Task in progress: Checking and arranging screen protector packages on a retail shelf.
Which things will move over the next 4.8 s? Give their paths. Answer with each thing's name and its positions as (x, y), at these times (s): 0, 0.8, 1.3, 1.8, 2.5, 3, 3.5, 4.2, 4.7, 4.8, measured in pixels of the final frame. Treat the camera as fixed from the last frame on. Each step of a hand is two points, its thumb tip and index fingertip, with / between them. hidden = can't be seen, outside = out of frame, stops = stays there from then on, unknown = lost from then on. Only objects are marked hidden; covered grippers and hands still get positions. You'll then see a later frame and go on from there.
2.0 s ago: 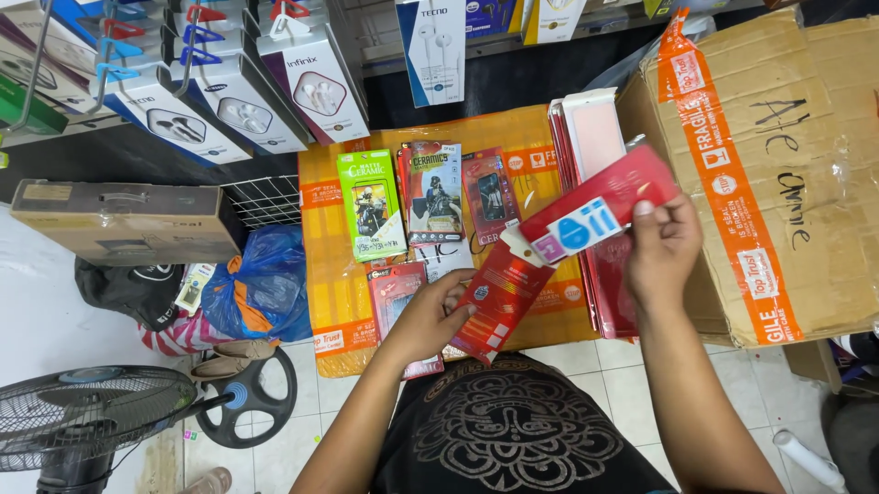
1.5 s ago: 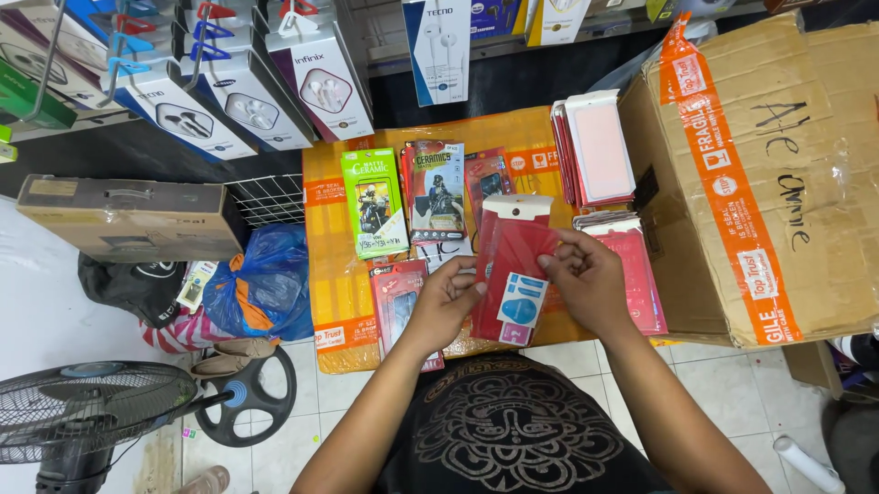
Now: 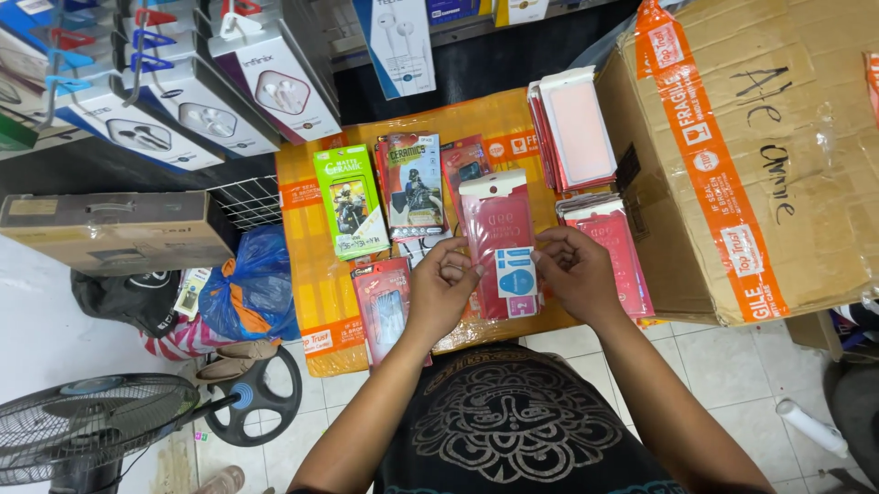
red screen protector sleeve: (499, 242) (608, 262) (608, 257) (604, 244) stops
screen protector with blue sticker: (504, 255) (611, 278) (610, 269) stops
red Ceramic screen protector package: (466, 167) (466, 167) (466, 167) (466, 167) (475, 190) (500, 204) (486, 254) (488, 259) (493, 273) (488, 273)
left hand: (481, 270)/(471, 244) (586, 284)/(573, 277) (592, 277)/(575, 271) (530, 263)/(518, 253) (501, 260)/(467, 227) (490, 259)/(462, 223) (473, 289)/(474, 286) (486, 284)/(475, 279) (467, 287)/(468, 248) (459, 285)/(466, 249)
right hand: (536, 257)/(537, 241) (640, 271)/(646, 263) (642, 260)/(651, 255) (574, 229)/(580, 222) (496, 216)/(506, 196) (522, 231)/(520, 224) (512, 283)/(510, 255) (508, 287)/(491, 268) (528, 260)/(526, 258) (532, 257)/(528, 250)

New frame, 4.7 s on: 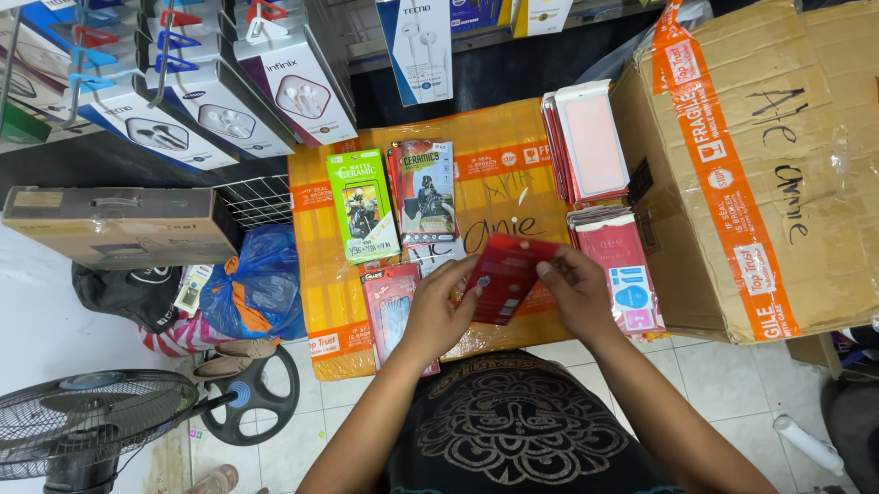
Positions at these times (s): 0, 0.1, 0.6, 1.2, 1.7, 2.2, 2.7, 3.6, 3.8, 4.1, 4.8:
red Ceramic screen protector package: (505, 279) (500, 279) (493, 275) (494, 278) (500, 279) (503, 283) (495, 282) (493, 279) (491, 264) (506, 264) (516, 267)
red screen protector with green sticker: hidden hidden hidden hidden hidden hidden (536, 256) (606, 221) (525, 280) (515, 283) (515, 278)
left hand: (478, 292)/(481, 253) (470, 290)/(480, 254) (489, 311)/(462, 245) (486, 315)/(462, 252) (486, 308)/(467, 254) (487, 314)/(476, 257) (495, 315)/(465, 252) (469, 294)/(477, 280) (478, 289)/(485, 271) (488, 293)/(495, 272) (494, 292)/(498, 271)
right hand: (540, 267)/(537, 264) (544, 264)/(540, 257) (517, 290)/(529, 251) (545, 271)/(535, 260) (553, 274)/(557, 258) (531, 285)/(531, 282) (581, 251)/(585, 234) (671, 220)/(677, 223) (563, 259)/(562, 257) (542, 259)/(547, 251) (547, 280)/(551, 271)

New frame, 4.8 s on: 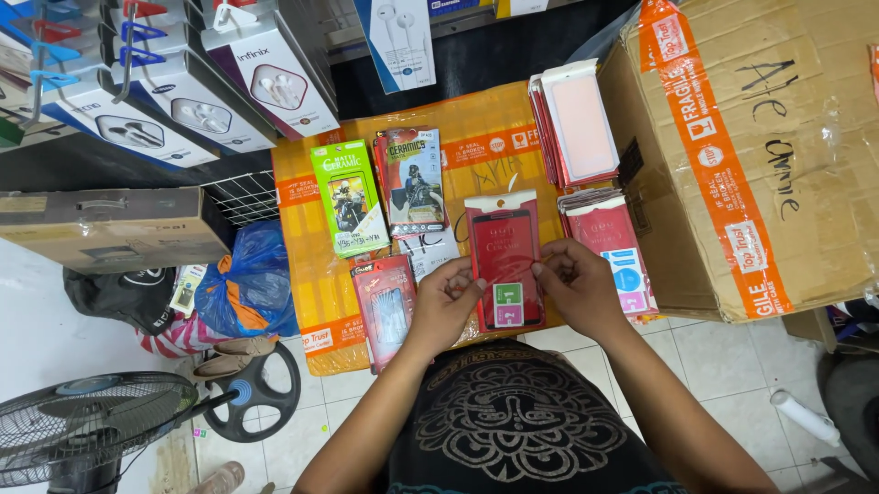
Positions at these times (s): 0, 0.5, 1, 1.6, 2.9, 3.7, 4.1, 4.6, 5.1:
red Ceramic screen protector package: (504, 258) (570, 268) (614, 256) stops
red screen protector with green sticker: (504, 269) (584, 275) (638, 265) (632, 260) (610, 258) stops
illustrated Ceramics package: (412, 181) (412, 181) (412, 181) (412, 181) (424, 180) (477, 195) (469, 219) (465, 239) (462, 245)
left hand: (484, 283)/(487, 263) (546, 288)/(541, 271) (596, 278)/(584, 255) (591, 267)/(571, 259) (420, 226)/(399, 206) (470, 261)/(459, 230) (456, 273)/(429, 210) (465, 274)/(428, 218) (459, 283)/(429, 226)
right hand: (536, 270)/(540, 260) (601, 276)/(604, 276) (647, 257)/(658, 250) (640, 253)/(651, 241) (450, 215)/(456, 203) (485, 217)/(483, 200) (512, 219)/(514, 202) (496, 240)/(500, 206) (506, 236)/(502, 218)

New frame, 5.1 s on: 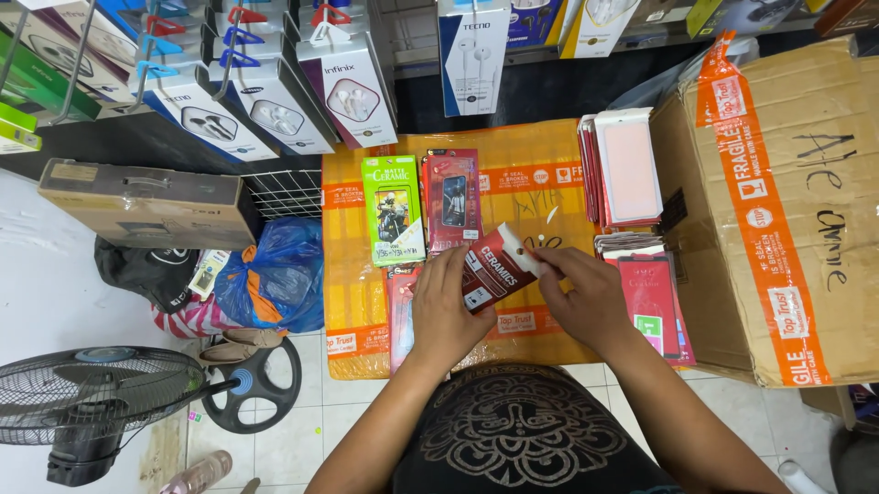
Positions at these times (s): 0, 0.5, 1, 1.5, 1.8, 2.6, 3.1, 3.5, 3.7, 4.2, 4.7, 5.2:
illustrated Ceramics package: (494, 269) (507, 270) (491, 270) (482, 270) (480, 270) (510, 267) (503, 257) (532, 214) (537, 190) (534, 166) stops
pale pink screen protector: hidden hidden (536, 245) (563, 224) (611, 217) (516, 283) (507, 269) (535, 224) (540, 199) (537, 173) stops
left hand: (486, 305)/(465, 246) (487, 307)/(474, 251) (480, 306)/(462, 248) (482, 309)/(458, 247) (485, 311)/(479, 261) (491, 285)/(503, 266) (488, 274)/(495, 252) (515, 240)/(497, 205) (522, 214)/(504, 183) (530, 206)/(506, 176) stops
right hand: (540, 266)/(539, 248) (546, 268)/(550, 256) (567, 247)/(570, 245) (586, 230)/(590, 224) (653, 214)/(651, 201) (530, 260)/(539, 250) (530, 276)/(541, 257) (549, 230)/(557, 220) (549, 208)/(557, 192) (544, 197)/(554, 179) (541, 197)/(553, 188) (542, 196)/(555, 189)

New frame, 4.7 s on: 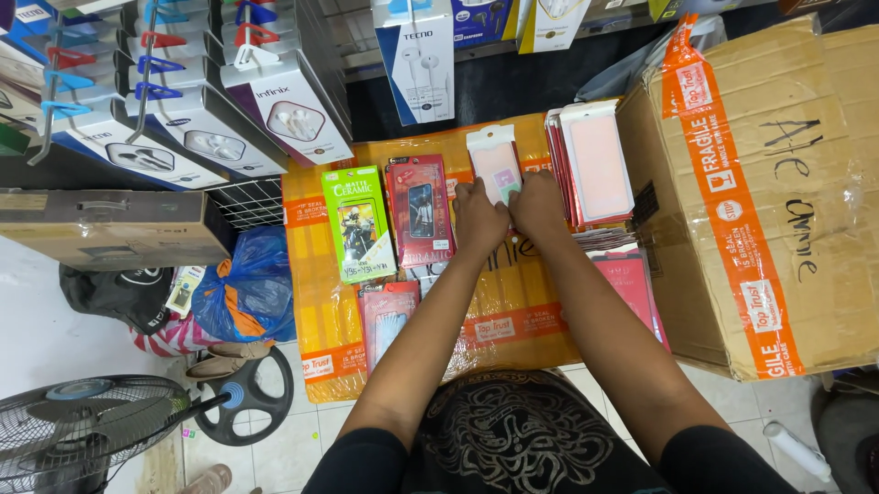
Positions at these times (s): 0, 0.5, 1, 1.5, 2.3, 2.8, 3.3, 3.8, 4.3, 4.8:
red Ceramic screen protector package: (420, 209) (420, 209) (414, 207) (417, 207) (478, 274) (487, 278) (473, 284) (465, 290) stops
left hand: (500, 206)/(478, 180) (501, 206)/(478, 176) (410, 232)/(393, 206) (406, 234)/(387, 212) (452, 317)/(449, 285) (483, 346)/(464, 299) (465, 333)/(441, 308) (452, 333)/(423, 325) (449, 325)/(423, 315) (451, 324)/(425, 315)
right hand: (513, 194)/(524, 184) (514, 194)/(526, 186) (450, 218)/(453, 202) (442, 219)/(448, 206) (513, 287)/(513, 277) (516, 302)/(496, 292) (522, 301)/(517, 272) (530, 286)/(523, 267) (529, 300)/(536, 291) (536, 283)/(526, 278)

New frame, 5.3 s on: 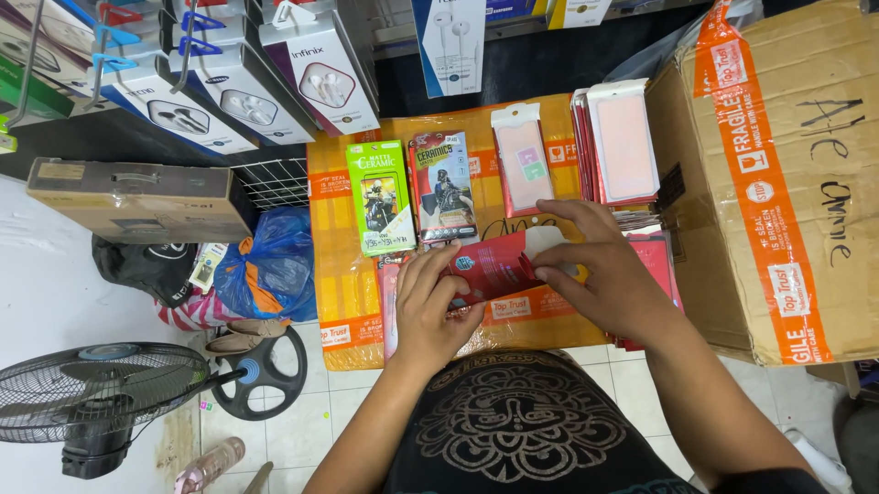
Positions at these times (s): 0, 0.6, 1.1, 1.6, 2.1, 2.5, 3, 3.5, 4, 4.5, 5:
red Ceramic screen protector package: (500, 265) (497, 262) (501, 267) (504, 270) (492, 262) (486, 258) (499, 273) (489, 244) (501, 244) (507, 252) (519, 218)
red screen protector with black border: hidden hidden hidden hidden (540, 233) (538, 220) (568, 190) (518, 258) (502, 253) (511, 257) (521, 225)
left hand: (477, 302)/(461, 292) (477, 300)/(463, 287) (482, 300)/(472, 275) (486, 307)/(478, 277) (482, 300)/(467, 265) (482, 297)/(460, 256) (478, 290)/(482, 275) (476, 272)/(484, 254) (485, 272)/(486, 252) (487, 275)/(486, 252) (499, 242)/(487, 216)
right hand: (542, 276)/(535, 265) (543, 264)/(545, 260) (542, 276)/(538, 261) (544, 274)/(547, 267) (576, 231)/(576, 225) (559, 236)/(563, 210) (595, 191)/(594, 190) (541, 247)/(545, 235) (533, 250)/(536, 235) (538, 253)/(538, 246) (544, 219)/(551, 212)

